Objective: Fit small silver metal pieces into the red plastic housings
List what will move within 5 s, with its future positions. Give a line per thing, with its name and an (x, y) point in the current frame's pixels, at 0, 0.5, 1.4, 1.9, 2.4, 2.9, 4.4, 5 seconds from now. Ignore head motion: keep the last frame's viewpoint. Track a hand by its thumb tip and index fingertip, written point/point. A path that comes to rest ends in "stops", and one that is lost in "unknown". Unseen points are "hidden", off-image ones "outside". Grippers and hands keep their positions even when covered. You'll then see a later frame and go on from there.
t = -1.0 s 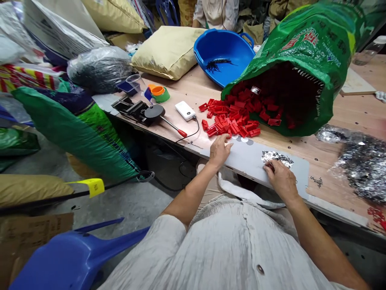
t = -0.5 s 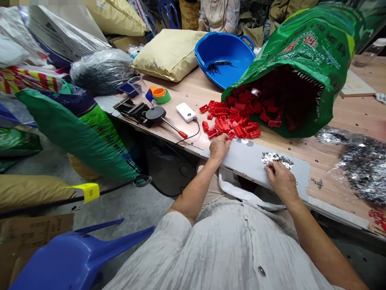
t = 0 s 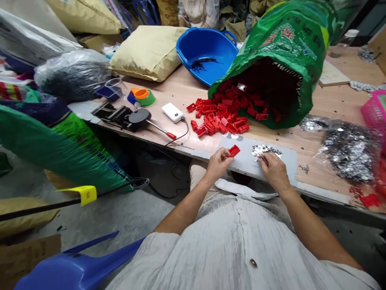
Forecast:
red plastic housing: (234, 151) (242, 165) (243, 170) (243, 171) (243, 173) (244, 175) (247, 184) (238, 170)
small yellow-handled screwdriver: (264, 160) (316, 165) (312, 166) (278, 172) (263, 176) (261, 177) (260, 176) (263, 160)
small silver metal piece: hidden hidden hidden (266, 169) (252, 173) hidden hidden hidden
left hand: (232, 158)/(230, 158) (243, 173)/(244, 161) (249, 172)/(249, 162) (248, 174)/(247, 159) (253, 181)/(246, 169) (253, 183)/(247, 171) (255, 194)/(252, 182) (245, 176)/(241, 165)
right hand: (260, 159)/(258, 158) (309, 165)/(305, 163) (307, 166)/(306, 165) (271, 172)/(271, 171) (258, 176)/(255, 175) (254, 176)/(249, 176) (253, 184)/(257, 181) (259, 161)/(258, 161)

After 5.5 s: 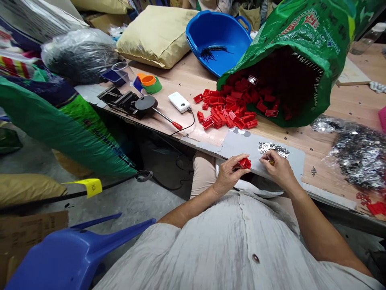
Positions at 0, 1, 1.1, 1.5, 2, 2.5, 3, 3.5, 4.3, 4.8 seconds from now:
red plastic housing: (244, 164) (247, 164) (250, 165) (250, 166) (249, 163) (249, 165) (242, 156) (242, 156) (241, 159) (245, 167)
small yellow-handled screwdriver: (270, 160) (266, 165) (265, 166) (263, 169) (264, 166) (264, 166) (256, 163) (254, 163) (258, 163) hidden
left hand: (251, 171)/(249, 156) (251, 171)/(250, 153) (253, 173)/(252, 155) (255, 175)/(253, 160) (254, 172)/(252, 157) (256, 173)/(251, 161) (246, 163)/(248, 153) (246, 163)/(249, 154) (247, 167)/(246, 156) (243, 158)/(243, 164)
right hand: (261, 160)/(263, 161) (256, 171)/(258, 170) (255, 172)/(259, 171) (253, 172)/(259, 170) (256, 168)/(257, 167) (254, 168)/(256, 166) (255, 165)/(251, 161) (251, 163)/(247, 162) (257, 166)/(253, 163) (253, 173)/(247, 161)

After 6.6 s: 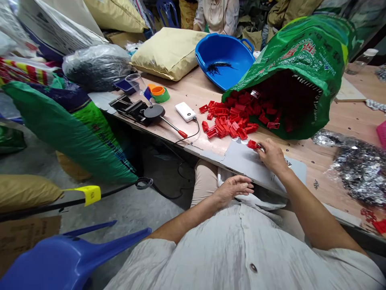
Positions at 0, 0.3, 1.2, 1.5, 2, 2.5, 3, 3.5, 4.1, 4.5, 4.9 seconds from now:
red plastic housing: (253, 145) (248, 172) (254, 177) (254, 179) (255, 176) (255, 176) (255, 183) (257, 186) (255, 187) (257, 190) (259, 188)
small yellow-handled screwdriver: hidden hidden (323, 183) (324, 184) (334, 189) (288, 184) (276, 183) (278, 184) (280, 185) (275, 183) (275, 183)
small silver metal piece: hidden hidden hidden hidden hidden (270, 181) (262, 177) hidden hidden hidden hidden
left hand: (249, 184)/(250, 181) (256, 177)/(251, 165) (254, 179)/(255, 170) (254, 180)/(255, 170) (258, 181)/(254, 169) (260, 182)/(256, 166) (255, 176)/(264, 174) (258, 178)/(264, 180) (256, 179)/(263, 174) (260, 183)/(265, 177) (259, 179)/(263, 177)
right hand: (256, 149)/(255, 147) (253, 177)/(250, 177) (319, 184)/(316, 181) (320, 185)/(317, 183) (322, 185)/(321, 184) (276, 183)/(273, 182) (266, 181)/(263, 180) (266, 184)/(262, 182) (269, 183)/(262, 179) (263, 186)/(269, 187) (264, 186)/(272, 188)

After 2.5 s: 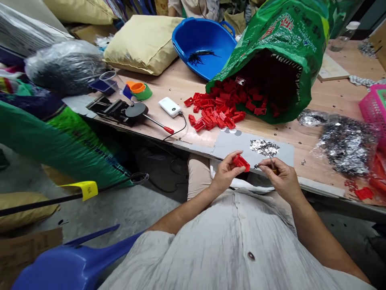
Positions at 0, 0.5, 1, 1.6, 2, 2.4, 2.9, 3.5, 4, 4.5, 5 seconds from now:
red plastic housing: (241, 163) (242, 170) (243, 172) (243, 173) (244, 176) (247, 174) (243, 169) (246, 175) (244, 175) (236, 165) (234, 160)
small yellow-handled screwdriver: (273, 166) (261, 167) (263, 168) (266, 168) (261, 167) (262, 167) (261, 165) (260, 169) (259, 170) (265, 151) (262, 156)
small silver metal piece: (256, 166) (248, 162) hidden hidden hidden hidden hidden hidden hidden hidden hidden
left hand: (245, 167)/(242, 153) (241, 163)/(250, 160) (243, 164)/(251, 166) (242, 166)/(250, 160) (246, 168)/(252, 162) (246, 165)/(251, 163) (250, 174)/(250, 164) (250, 180)/(253, 171) (247, 181)/(248, 172) (239, 170)/(239, 160) (237, 165)/(235, 151)
right hand: (262, 167)/(260, 167) (252, 166)/(249, 165) (252, 169)/(247, 167) (255, 167)/(249, 165) (249, 171)/(256, 172) (251, 171)/(260, 172) (251, 166)/(255, 168) (250, 172)/(254, 170) (250, 176)/(253, 172) (260, 152)/(259, 152) (259, 149)/(259, 150)

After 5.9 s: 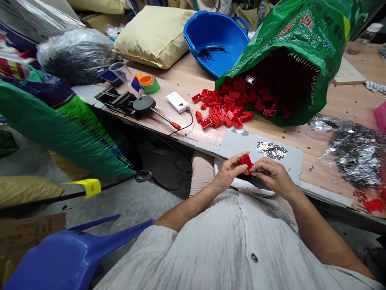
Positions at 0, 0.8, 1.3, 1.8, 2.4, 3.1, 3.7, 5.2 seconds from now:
red plastic housing: (246, 164) (244, 157) (245, 158) (244, 157) (242, 158) (246, 164) (247, 165) (244, 172)
small yellow-handled screwdriver: (264, 165) (259, 164) (257, 164) (250, 162) (259, 163) hidden hidden hidden
left hand: (248, 167)/(249, 153) (247, 164)/(251, 154) (247, 163)/(253, 154) (246, 163)/(252, 156) (249, 167)/(248, 155) (244, 156)/(244, 162) (243, 157)/(248, 160) (248, 169)/(242, 171)
right hand: (252, 172)/(250, 172) (256, 166)/(251, 161) (256, 165)/(250, 164) (252, 163)/(249, 164) (260, 167)/(257, 163) (255, 171)/(249, 158) (254, 170)/(249, 159) (257, 160)/(257, 163)

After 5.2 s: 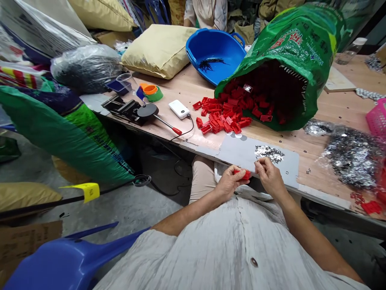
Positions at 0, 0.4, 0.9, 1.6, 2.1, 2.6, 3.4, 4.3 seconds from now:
red plastic housing: hidden hidden (237, 133) (244, 165) (247, 167) (252, 167) (251, 170) (253, 174)
small yellow-handled screwdriver: hidden hidden hidden (291, 169) (313, 171) (298, 172) (267, 172) (269, 171)
left hand: (246, 171)/(240, 174) (244, 181)/(241, 174) (240, 175)/(241, 168) (244, 166)/(243, 159) (247, 167)/(246, 160) (254, 173)/(252, 163) (256, 175)/(257, 166) (255, 178)/(260, 171)
right hand: (255, 163)/(255, 166) (242, 144)/(238, 137) (239, 137)/(238, 137) (284, 168)/(283, 166) (306, 171)/(306, 173) (286, 169)/(284, 169) (259, 171)/(255, 171) (257, 171)/(263, 172)

